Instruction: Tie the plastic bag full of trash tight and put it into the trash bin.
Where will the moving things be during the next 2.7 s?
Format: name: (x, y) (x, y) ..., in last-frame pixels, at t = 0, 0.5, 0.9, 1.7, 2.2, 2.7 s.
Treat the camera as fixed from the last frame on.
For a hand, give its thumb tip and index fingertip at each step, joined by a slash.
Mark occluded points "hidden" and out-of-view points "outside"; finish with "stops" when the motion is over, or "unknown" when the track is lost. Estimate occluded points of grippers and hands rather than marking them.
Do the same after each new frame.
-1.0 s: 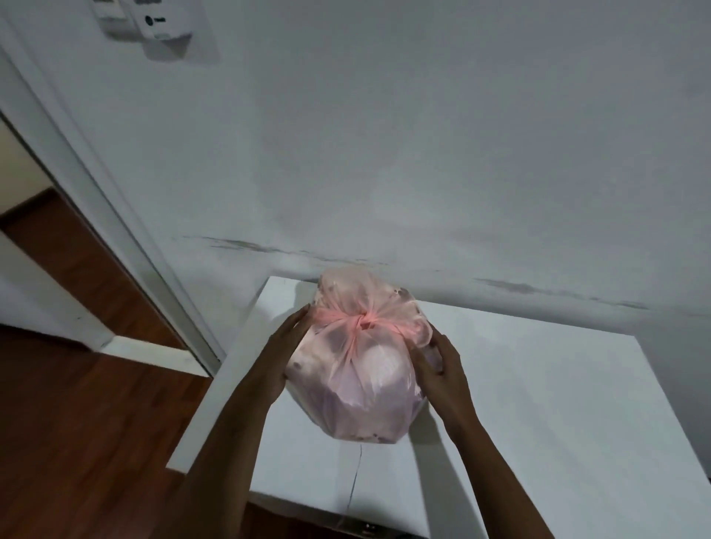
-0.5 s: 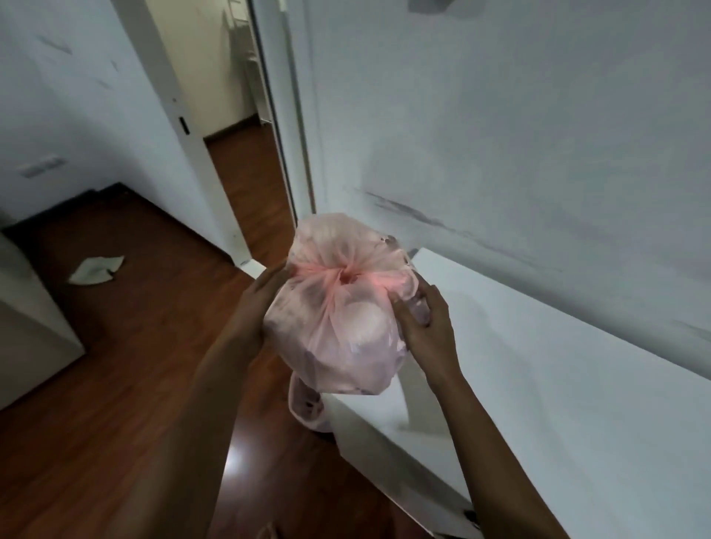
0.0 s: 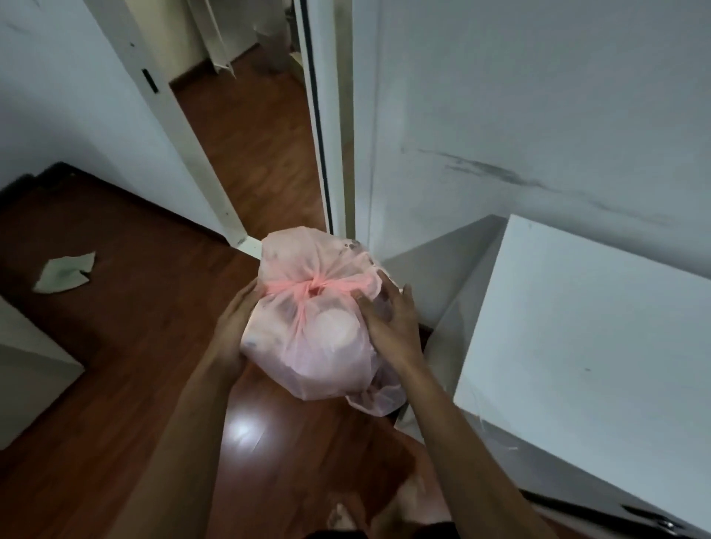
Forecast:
tied pink plastic trash bag: (315, 315) (349, 331) (369, 342) (370, 362) (370, 368) (372, 376)
left hand: (265, 289)/(272, 290) (322, 309)/(324, 303) (351, 326)/(356, 326) (359, 350)/(352, 350) (364, 361)/(362, 356) (371, 364)/(363, 354)
right hand: (356, 290)/(379, 269) (378, 316)/(396, 318) (392, 333)/(404, 341) (375, 360)/(396, 365) (388, 356)/(396, 365) (392, 361)/(395, 368)

